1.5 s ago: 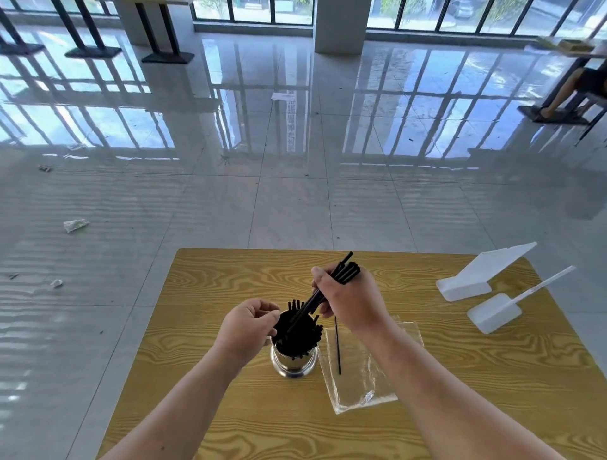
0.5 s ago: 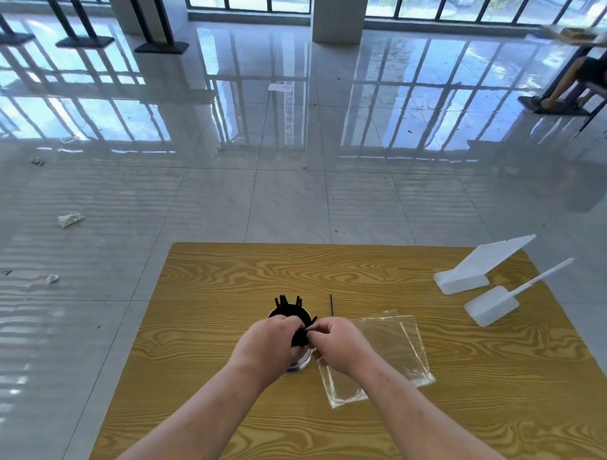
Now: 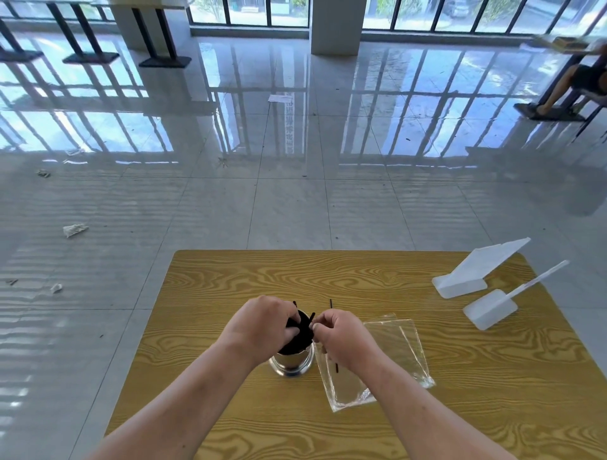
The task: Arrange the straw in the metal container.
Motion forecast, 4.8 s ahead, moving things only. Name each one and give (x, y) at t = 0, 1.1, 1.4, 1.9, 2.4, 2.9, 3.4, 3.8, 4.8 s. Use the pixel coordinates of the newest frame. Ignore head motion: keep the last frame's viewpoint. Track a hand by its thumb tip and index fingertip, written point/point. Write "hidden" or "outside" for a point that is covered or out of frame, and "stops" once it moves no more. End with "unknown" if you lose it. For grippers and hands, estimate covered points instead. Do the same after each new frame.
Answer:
bundle of black straws: (299, 329) (289, 309) (292, 308) (293, 285) (311, 248) (333, 272) (325, 285) (308, 295) (310, 298)
left hand: (296, 326)/(298, 320) (293, 292)/(292, 287) (295, 288)/(295, 283) (286, 265)/(284, 260) (302, 241)/(299, 235) (305, 300)/(308, 285) (289, 321)/(288, 314) (292, 316)/(284, 301) (311, 302)/(318, 318)
right hand: (316, 327)/(311, 335) (302, 320)/(298, 305) (304, 308)/(305, 297) (318, 289)/(307, 320) (349, 251)/(293, 272) (353, 232)/(338, 244) (327, 248)/(318, 266) (298, 268)/(290, 277) (299, 271)/(285, 274)

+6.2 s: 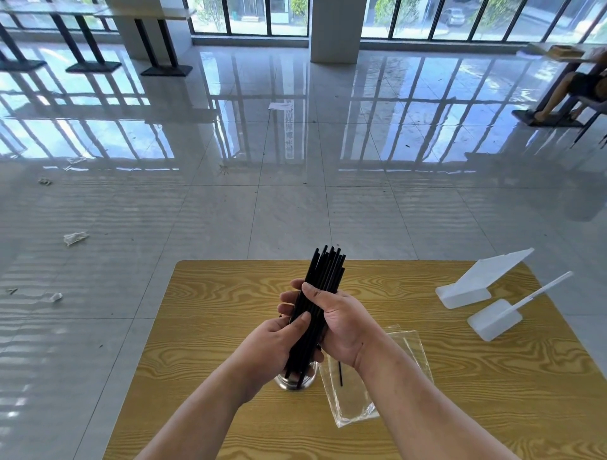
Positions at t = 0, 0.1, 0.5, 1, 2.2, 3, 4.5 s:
bundle of black straws: (313, 313) (313, 313) (311, 311) (309, 305) (314, 296) (312, 307) (319, 312)
left hand: (308, 307)/(324, 330) (306, 306)/(322, 328) (304, 309)/(320, 324) (316, 311)/(320, 326) (313, 292)/(318, 325) (299, 304)/(306, 319) (302, 298)/(284, 239)
right hand: (301, 286)/(288, 287) (304, 285)/(289, 286) (304, 285)/(290, 277) (301, 283)/(288, 277) (302, 271)/(295, 283) (306, 286)/(292, 287) (296, 304)/(306, 325)

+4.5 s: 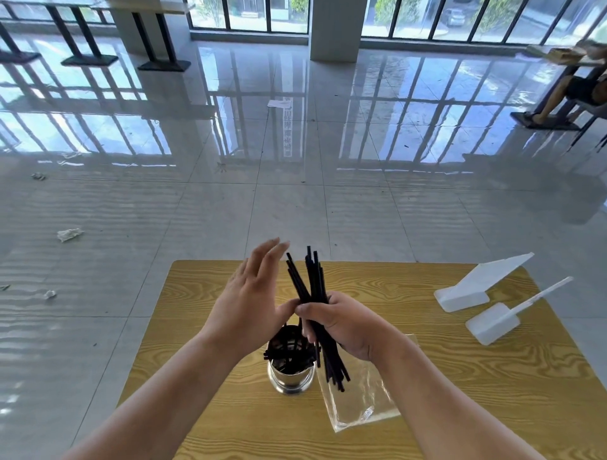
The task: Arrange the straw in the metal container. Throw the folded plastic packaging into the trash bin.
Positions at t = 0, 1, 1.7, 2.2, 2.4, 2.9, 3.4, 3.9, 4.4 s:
bundle of black straws: (319, 318) (294, 345) (299, 348) stops
single black straw: (340, 380) (340, 380) (335, 344) (344, 267) (319, 280) hidden hidden hidden hidden
clear plastic packaging: (370, 383) (370, 383) (370, 383) (370, 383) (370, 383) (370, 383) (382, 381) (397, 360) (454, 384)
left hand: (302, 303)/(284, 243) (311, 314)/(298, 293) (320, 339)/(309, 303) (318, 295)/(302, 273) (329, 294)/(310, 263) (336, 310)/(319, 280) (355, 323)/(342, 297) (410, 350)/(405, 324) (457, 434)/(455, 336)
right hand: (296, 309)/(305, 331) (291, 311)/(289, 302) (335, 371)/(343, 377) (323, 304)/(326, 307) (304, 322)/(299, 316) (331, 324)/(333, 328) (353, 390)/(386, 357) (400, 365)/(403, 367) (447, 360)/(447, 355)

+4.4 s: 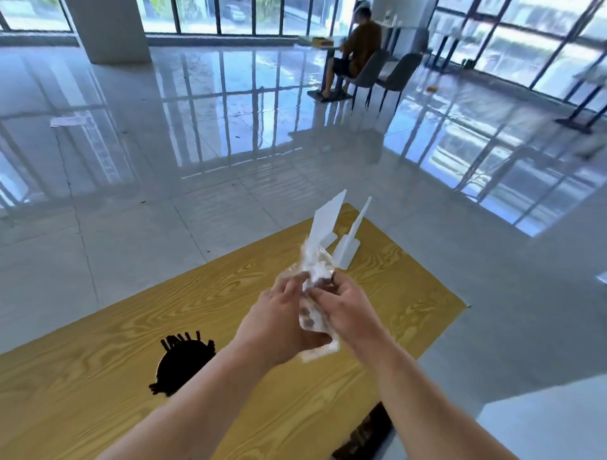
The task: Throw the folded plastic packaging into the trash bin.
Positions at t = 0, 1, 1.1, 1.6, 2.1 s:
clear plastic packaging: (316, 302) (417, 366) (419, 374) (408, 403) (386, 406)
left hand: (333, 336)/(309, 269) (434, 372)/(400, 350) (426, 376)/(397, 349) (402, 388)/(392, 349) (401, 376)/(396, 340)
right hand: (307, 289)/(307, 286) (417, 365)/(420, 355) (419, 369)/(424, 359) (411, 401)/(419, 395) (389, 404)/(393, 397)

